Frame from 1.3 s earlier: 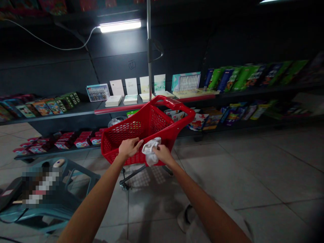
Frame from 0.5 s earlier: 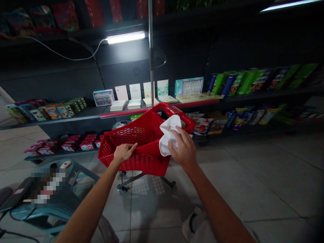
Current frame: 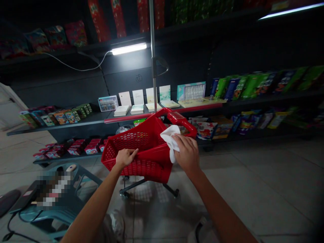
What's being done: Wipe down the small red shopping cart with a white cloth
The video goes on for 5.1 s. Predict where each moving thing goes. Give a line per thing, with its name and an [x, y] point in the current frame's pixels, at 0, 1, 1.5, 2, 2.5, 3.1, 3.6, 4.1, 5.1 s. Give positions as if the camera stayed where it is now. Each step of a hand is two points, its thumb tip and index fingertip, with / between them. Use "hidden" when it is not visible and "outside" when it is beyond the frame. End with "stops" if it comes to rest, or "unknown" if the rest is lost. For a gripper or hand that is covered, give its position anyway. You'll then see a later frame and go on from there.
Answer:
small red shopping cart: [146, 148] [146, 153] [147, 154] [147, 155] [146, 151] [146, 151] [141, 146] [141, 149] [133, 155]
white cloth: [171, 140] [164, 128] [165, 144] [175, 116] [184, 126] [165, 156] [154, 167] [159, 141] [192, 94]
left hand: [138, 150]/[135, 156] [132, 153]/[130, 160] [129, 152]/[127, 157] [125, 154]/[124, 159] [126, 151]/[125, 155] [121, 149]/[121, 147] [150, 172]/[146, 156] [148, 169]/[131, 146] [115, 165]/[115, 172]
right hand: [176, 146]/[172, 136] [157, 116]/[160, 113] [169, 141]/[167, 143] [179, 115]/[179, 115] [187, 129]/[187, 128] [167, 157]/[167, 151] [158, 165]/[151, 161] [166, 141]/[160, 132] [190, 99]/[188, 94]

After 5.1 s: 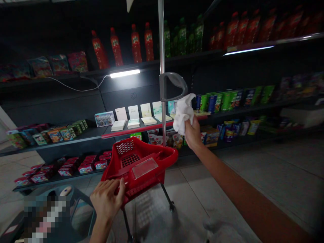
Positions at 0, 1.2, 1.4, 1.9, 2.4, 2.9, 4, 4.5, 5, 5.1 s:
small red shopping cart: [138, 169] [137, 172] [134, 173] [135, 166] [138, 166] [138, 169] [135, 167] [133, 165] [134, 162] [132, 162]
white cloth: [183, 113] [160, 153] [155, 157] [136, 166] [145, 165] [163, 158] [166, 159] [160, 159] [142, 174] [153, 167]
left hand: [122, 180]/[122, 188] [99, 170]/[105, 172] [98, 170]/[93, 161] [128, 182]/[127, 172] [116, 177]/[113, 178] [103, 173]/[100, 174] [98, 166]/[97, 165] [99, 168]/[110, 163] [101, 166]/[111, 162] [103, 166]/[111, 163]
right hand: [182, 117]/[180, 112] [163, 157]/[160, 150] [157, 161]/[154, 152] [139, 171]/[135, 163] [151, 171]/[145, 163] [170, 163]/[166, 155] [172, 162]/[166, 156] [162, 162]/[161, 156] [144, 177]/[142, 172] [157, 169]/[155, 165]

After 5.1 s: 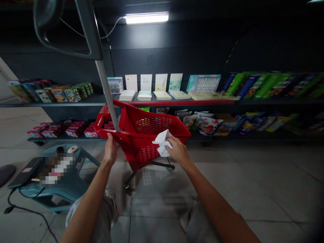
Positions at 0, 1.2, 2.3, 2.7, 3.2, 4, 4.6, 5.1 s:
small red shopping cart: [142, 134] [145, 133] [145, 132] [146, 133] [146, 131] [144, 130] [144, 130] [147, 129]
white cloth: [163, 142] [131, 152] [159, 145] [189, 140] [150, 150] [145, 154] hidden hidden
left hand: [110, 133]/[118, 131] [125, 138]/[123, 135] [119, 134]/[120, 135] [124, 135]/[121, 134] [128, 138]/[124, 135] [125, 135]/[122, 134] [127, 135]/[123, 133] [130, 136]/[126, 133]
right hand: [166, 146]/[165, 141] [132, 160]/[129, 159] [165, 148]/[160, 142] [190, 142]/[192, 140] [149, 154]/[149, 149] [150, 154]/[147, 152] unknown

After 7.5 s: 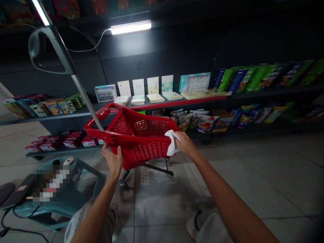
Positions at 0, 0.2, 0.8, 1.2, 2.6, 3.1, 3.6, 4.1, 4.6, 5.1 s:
small red shopping cart: [136, 138] [135, 138] [133, 139] [133, 139] [130, 141] [131, 140] [129, 142] [131, 146] [135, 150] [146, 152]
white cloth: [172, 142] [167, 144] [162, 148] [163, 150] [173, 154] [174, 147] [175, 140] [167, 135] [165, 139] [170, 138]
left hand: [120, 147]/[109, 141] [134, 152]/[131, 140] [139, 156]/[140, 142] [139, 157]/[140, 142] [148, 160]/[148, 153] [148, 160]/[147, 153] [150, 160]/[149, 153] [145, 169]/[145, 162] [137, 178]/[139, 174] [137, 169]/[141, 175]
right hand: [175, 138]/[171, 137] [171, 141]/[167, 139] [165, 149]/[161, 144] [166, 151]/[161, 146] [171, 145]/[170, 148] unknown

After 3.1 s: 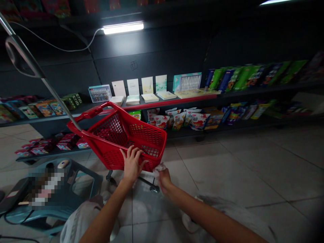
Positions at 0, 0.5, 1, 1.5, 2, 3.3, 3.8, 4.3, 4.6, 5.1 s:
small red shopping cart: [127, 140] [125, 142] [127, 145] [130, 150] [141, 151] [146, 151] [144, 148] [144, 149] [145, 148] [147, 147]
white cloth: [168, 146] [169, 139] [161, 134] [159, 138] [164, 137] [140, 125] [136, 121] [132, 118] [142, 140] [145, 106]
left hand: [143, 159]/[143, 152] [145, 158]/[145, 152] [141, 168]/[140, 161] [133, 176]/[135, 172] [132, 168]/[137, 174] [126, 154]/[129, 146] [128, 153]/[131, 148] [128, 153]/[128, 144] [130, 153]/[130, 144] [129, 154]/[131, 143]

